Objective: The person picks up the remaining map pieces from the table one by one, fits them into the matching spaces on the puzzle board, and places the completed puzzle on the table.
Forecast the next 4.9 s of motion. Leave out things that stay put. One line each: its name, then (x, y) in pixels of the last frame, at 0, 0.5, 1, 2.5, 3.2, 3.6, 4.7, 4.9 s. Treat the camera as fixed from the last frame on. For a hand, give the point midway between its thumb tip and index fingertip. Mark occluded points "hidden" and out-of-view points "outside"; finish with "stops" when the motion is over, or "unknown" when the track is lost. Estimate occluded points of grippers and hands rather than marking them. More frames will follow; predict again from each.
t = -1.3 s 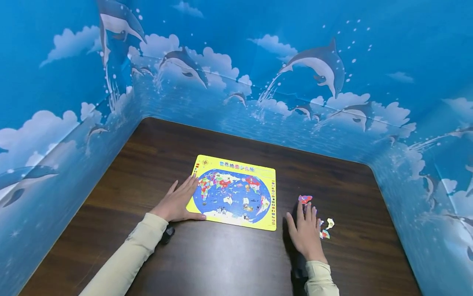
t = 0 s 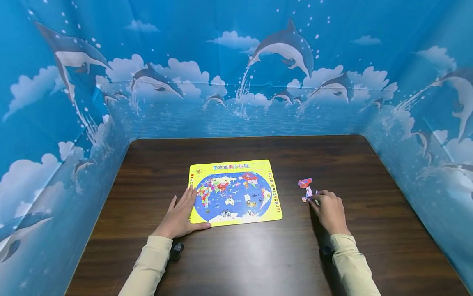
tiny purple map piece: (310, 199) (311, 199) (310, 199) (307, 196) (274, 182) (265, 180) (243, 179) (243, 178)
right hand: (305, 201) (308, 202) (306, 201) (304, 196) (271, 183) (260, 181) (239, 178) (239, 178)

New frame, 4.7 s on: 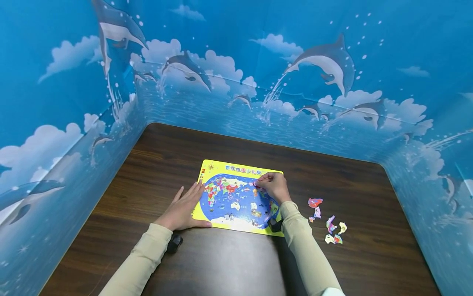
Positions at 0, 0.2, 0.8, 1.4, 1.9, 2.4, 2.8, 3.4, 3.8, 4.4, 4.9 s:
right hand: (251, 183) (251, 183) (250, 184) (249, 184) (252, 183) (264, 183) (279, 186) (305, 194) (310, 200) stops

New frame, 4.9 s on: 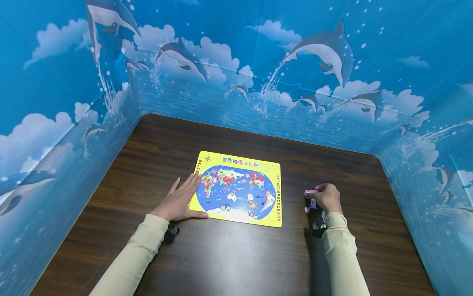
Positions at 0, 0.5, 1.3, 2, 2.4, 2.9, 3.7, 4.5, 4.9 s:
red and purple map piece: (311, 192) (311, 194) (309, 185) (298, 178) (287, 174) (273, 173) (257, 175) stops
right hand: (306, 194) (310, 193) (309, 183) (301, 178) (290, 173) (276, 172) (261, 175) (259, 177) (258, 177)

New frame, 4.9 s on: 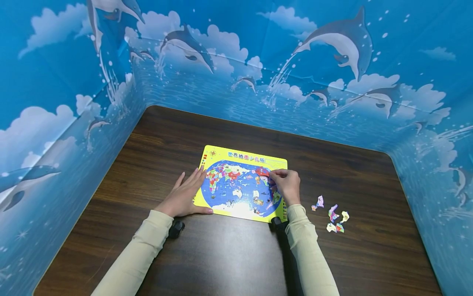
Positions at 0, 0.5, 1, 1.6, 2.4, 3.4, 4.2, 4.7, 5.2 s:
pale pink and lilac map piece: (320, 201) (320, 201) (320, 201) (320, 201) hidden (320, 200) (321, 201) (321, 195) (318, 188)
right hand: (265, 174) (264, 173) (265, 174) (281, 176) (302, 183) (320, 199) (318, 204) (318, 198) (316, 190)

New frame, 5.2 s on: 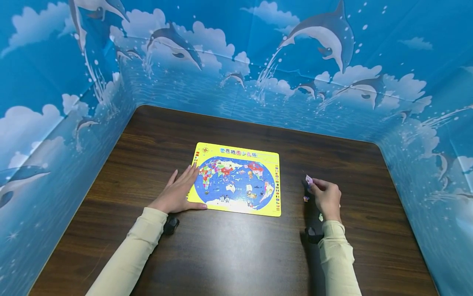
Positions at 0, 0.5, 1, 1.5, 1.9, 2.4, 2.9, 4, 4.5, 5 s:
pale pink and lilac map piece: (309, 180) (304, 178) (298, 175) (292, 174) (283, 172) (271, 170) (262, 171) (258, 171) stops
right hand: (307, 182) (303, 180) (297, 177) (291, 175) (282, 171) (271, 169) (263, 170) (259, 171) stops

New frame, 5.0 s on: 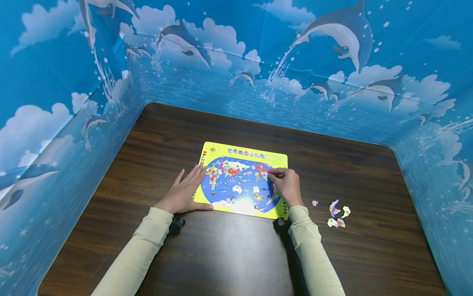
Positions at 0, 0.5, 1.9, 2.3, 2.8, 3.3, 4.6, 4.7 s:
right hand: (263, 173) (262, 174) (271, 173) (277, 175) (282, 177) (289, 181) (313, 191) (316, 192)

